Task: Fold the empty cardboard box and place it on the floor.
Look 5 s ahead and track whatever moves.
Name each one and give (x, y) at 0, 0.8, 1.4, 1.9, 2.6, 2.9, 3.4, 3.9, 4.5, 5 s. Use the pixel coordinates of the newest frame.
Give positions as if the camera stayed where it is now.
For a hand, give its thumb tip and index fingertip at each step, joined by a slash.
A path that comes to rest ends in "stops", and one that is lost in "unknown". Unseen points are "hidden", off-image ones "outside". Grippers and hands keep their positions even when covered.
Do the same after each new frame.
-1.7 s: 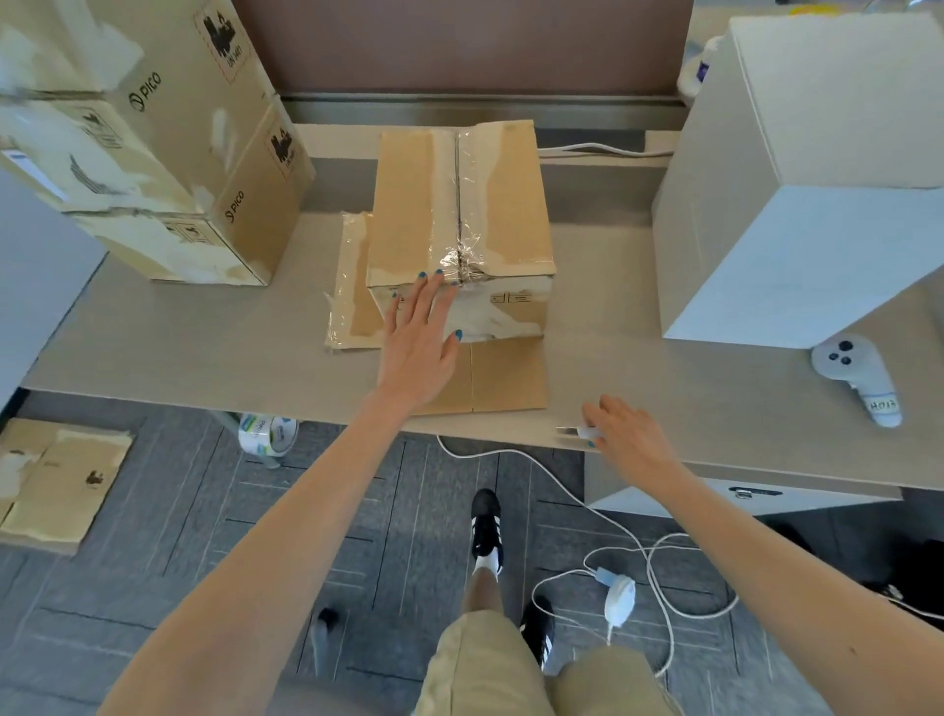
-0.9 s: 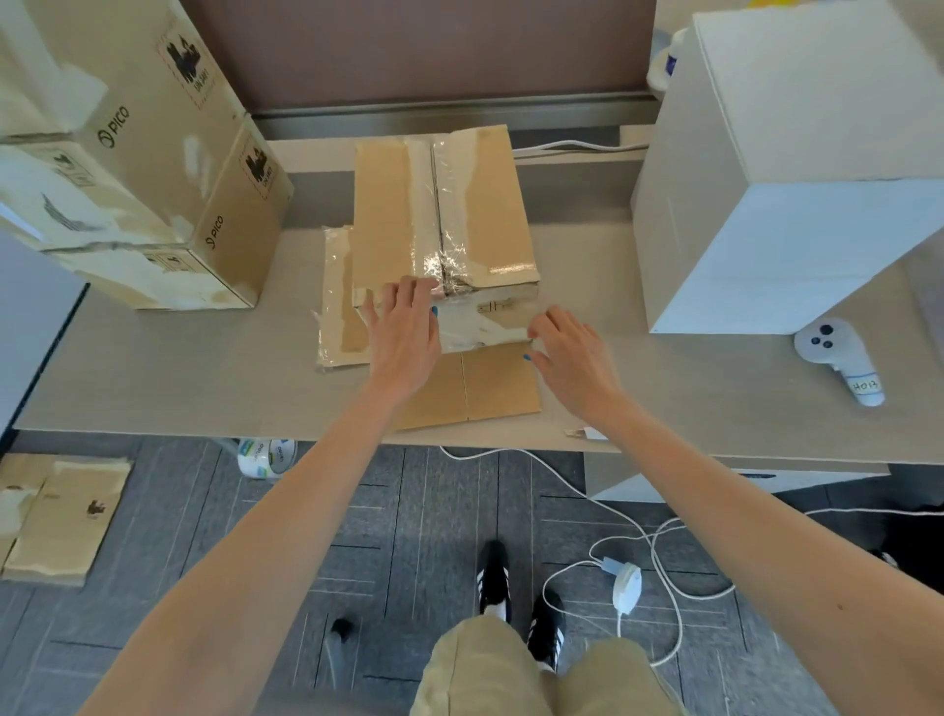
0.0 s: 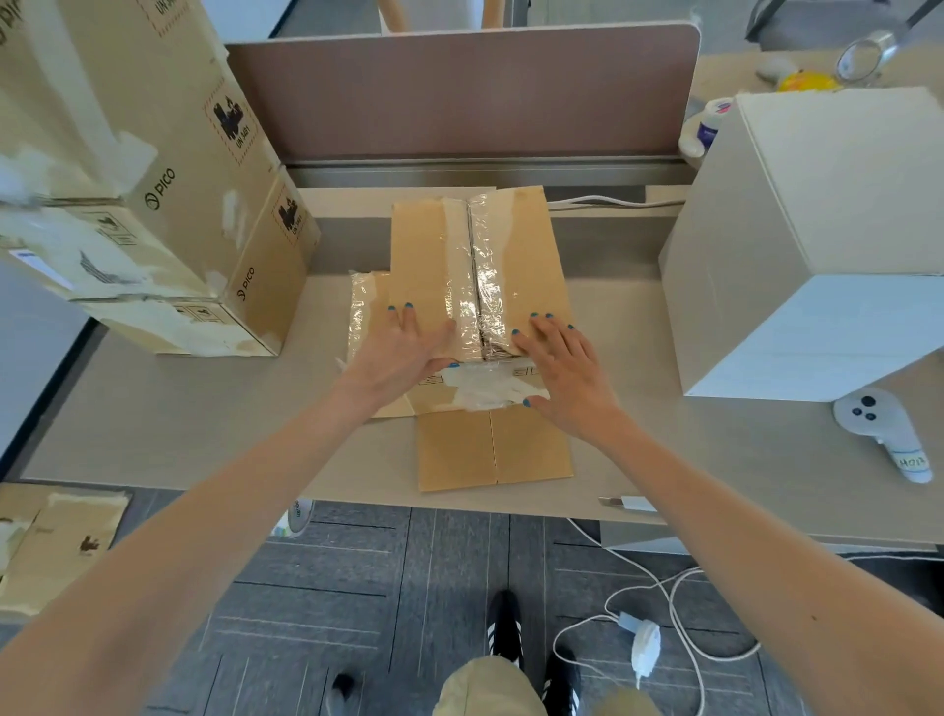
empty brown cardboard box: (479, 325) (441, 305) (453, 311) (453, 309) (455, 310) (454, 309) (462, 298) (484, 293) (452, 312) (443, 281)
left hand: (438, 370)/(427, 333) (342, 335)/(350, 316) (420, 339)/(399, 302) (418, 341)/(403, 306) (420, 258)/(402, 222) (420, 238)/(411, 193) (426, 233)/(414, 195) (456, 260)/(427, 193) (406, 275)/(413, 214) (393, 166)/(402, 157)
right hand: (527, 398)/(519, 333) (472, 330)/(525, 288) (494, 328)/(526, 292) (491, 327)/(517, 286) (462, 250)/(478, 205) (475, 227)/(473, 191) (478, 186)/(470, 172) (554, 197)/(536, 161) (500, 270)/(516, 203) (489, 156)/(491, 150)

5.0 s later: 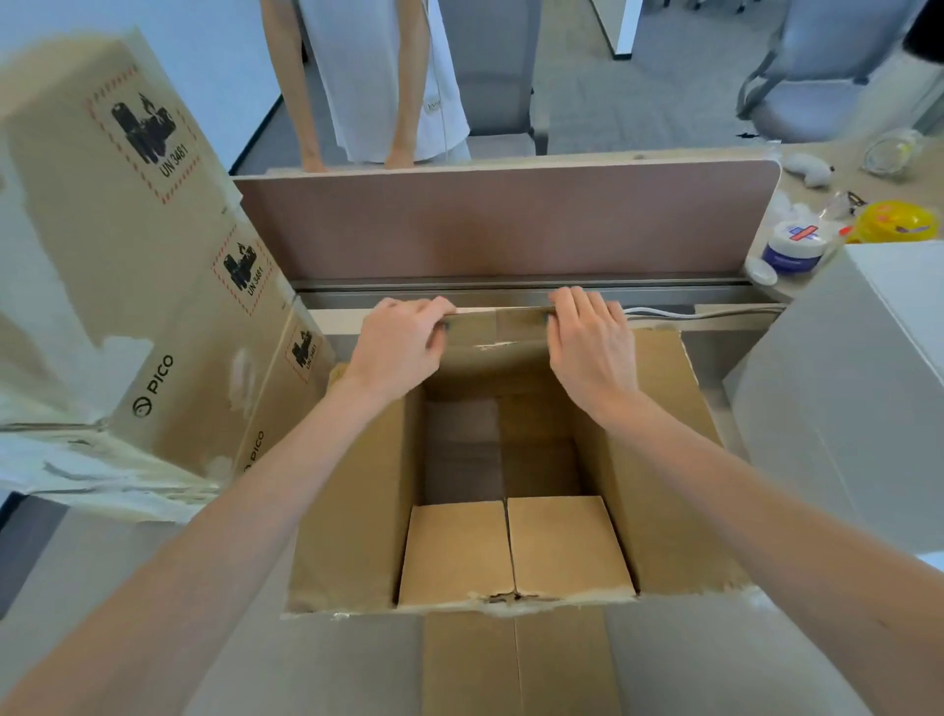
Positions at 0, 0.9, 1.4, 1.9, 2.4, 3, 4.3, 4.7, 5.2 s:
empty brown cardboard box: (504, 465) (504, 481) (506, 468) (510, 489) (524, 616) (519, 560) (467, 544) (482, 493) (466, 434)
left hand: (440, 326)/(449, 313) (464, 360)/(454, 340) (455, 409)/(462, 372) (487, 507)/(487, 484) (460, 639)/(469, 615) (427, 670)/(404, 577) (338, 564)/(315, 538) (331, 535)/(340, 515) (311, 436)/(305, 388)
right hand: (557, 316)/(556, 306) (529, 358)/(536, 334) (552, 430)/(534, 390) (542, 487)/(544, 487) (557, 638)/(549, 631) (540, 650)/(537, 585) (463, 519)/(465, 516) (444, 491)/(407, 438) (505, 383)/(520, 396)

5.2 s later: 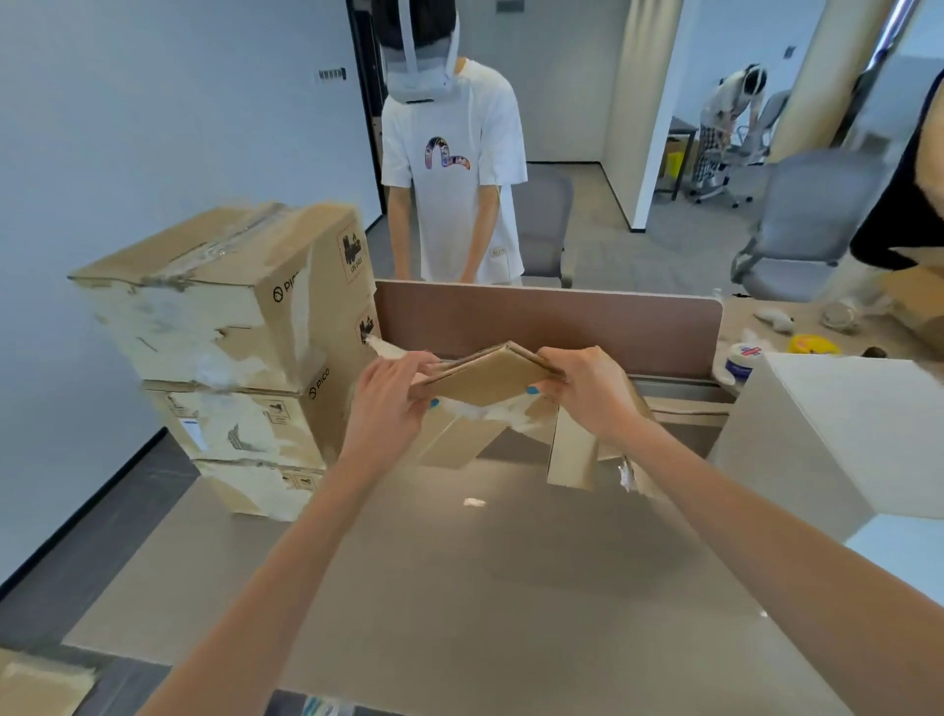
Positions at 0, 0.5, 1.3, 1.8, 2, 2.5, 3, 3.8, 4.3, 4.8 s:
empty brown cardboard box: (516, 406) (557, 375) (567, 412) (549, 534) (537, 557) (494, 526) (488, 505) (487, 539) (491, 526) (491, 528)
left hand: (428, 403)/(434, 371) (472, 305)/(483, 301) (507, 223)/(539, 203) (482, 231)/(510, 225) (460, 311)/(495, 309) (474, 382)/(484, 380) (474, 397)/(476, 393) (480, 473)/(473, 447) (485, 460)/(478, 435) (482, 463)/(478, 436)
right hand: (540, 379)/(548, 382) (592, 344)/(610, 278) (673, 220)/(697, 206) (645, 252)/(701, 273) (599, 305)/(631, 325) (539, 375)/(559, 393) (525, 397)/(537, 399) (513, 473)/(522, 453) (515, 464)/(526, 442) (515, 460)/(525, 441)

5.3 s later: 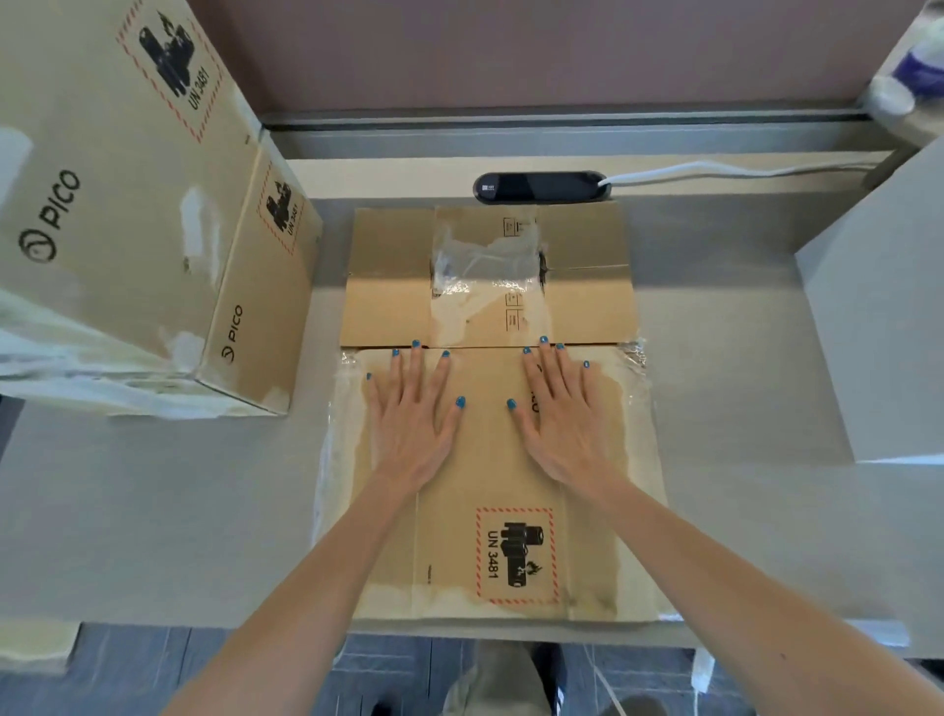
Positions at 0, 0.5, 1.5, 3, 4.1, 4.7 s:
empty brown cardboard box: (490, 406) (494, 406) (493, 415) (502, 455) outside outside
left hand: (454, 400)/(439, 352) (456, 401)/(439, 354) (435, 499)/(413, 442) (359, 478)/(324, 435) outside unknown
right hand: (519, 397)/(534, 350) (515, 399)/(532, 350) (521, 503)/(537, 445) (661, 473)/(679, 455) outside outside

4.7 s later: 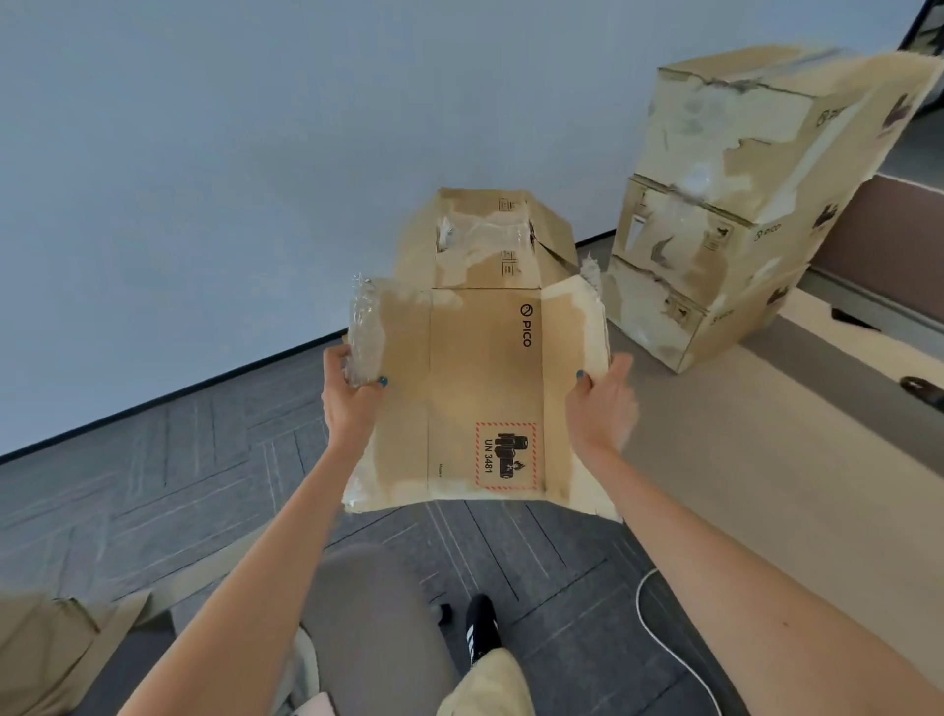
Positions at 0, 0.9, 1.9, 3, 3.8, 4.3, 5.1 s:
empty brown cardboard box: (481, 362) (413, 277) (377, 329) (397, 354) stops
left hand: (379, 388)/(358, 356) (360, 297)/(345, 284) (344, 345)/(334, 336) (371, 373)/(361, 374) (362, 375)/(356, 379) (363, 370)/(356, 373) (397, 390)/(387, 377)
right hand: (594, 376)/(607, 369) (468, 271)/(476, 267) (408, 317)/(412, 314) (427, 337)/(433, 338) (419, 352)/(432, 356) (422, 352)/(431, 349) (412, 385)/(411, 367)

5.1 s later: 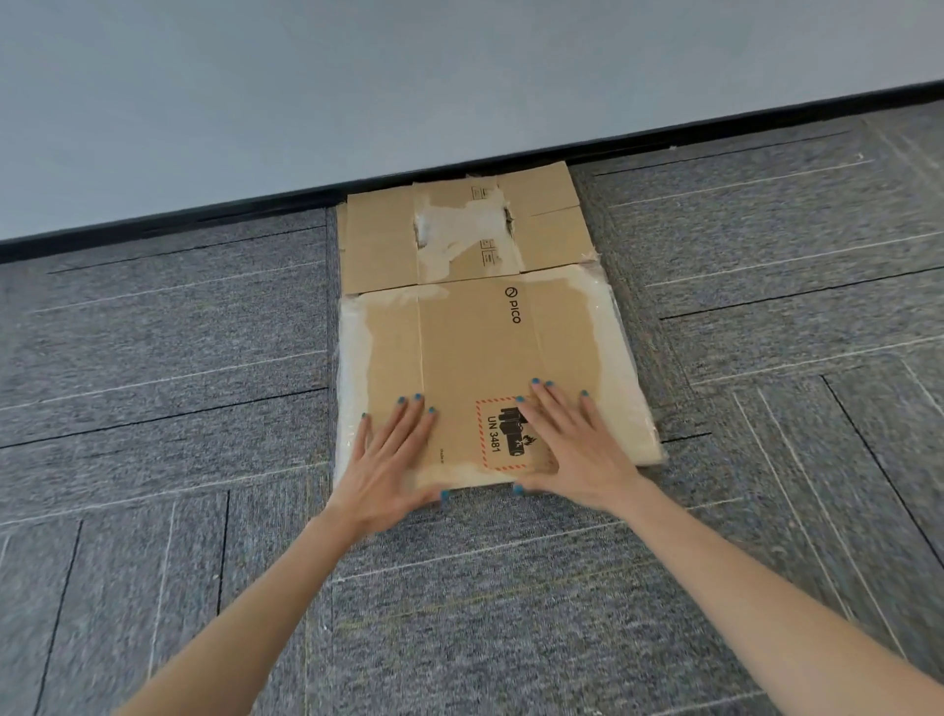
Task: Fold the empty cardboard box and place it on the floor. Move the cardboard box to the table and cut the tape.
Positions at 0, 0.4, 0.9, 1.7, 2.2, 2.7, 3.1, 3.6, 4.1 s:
empty brown cardboard box: (481, 332) (480, 332) (459, 346) stops
left hand: (451, 488)/(428, 406) (455, 496)/(440, 414) (448, 508)/(441, 440) unknown
right hand: (512, 483)/(522, 395) (537, 482)/(517, 401) (548, 495)/(531, 434) unknown

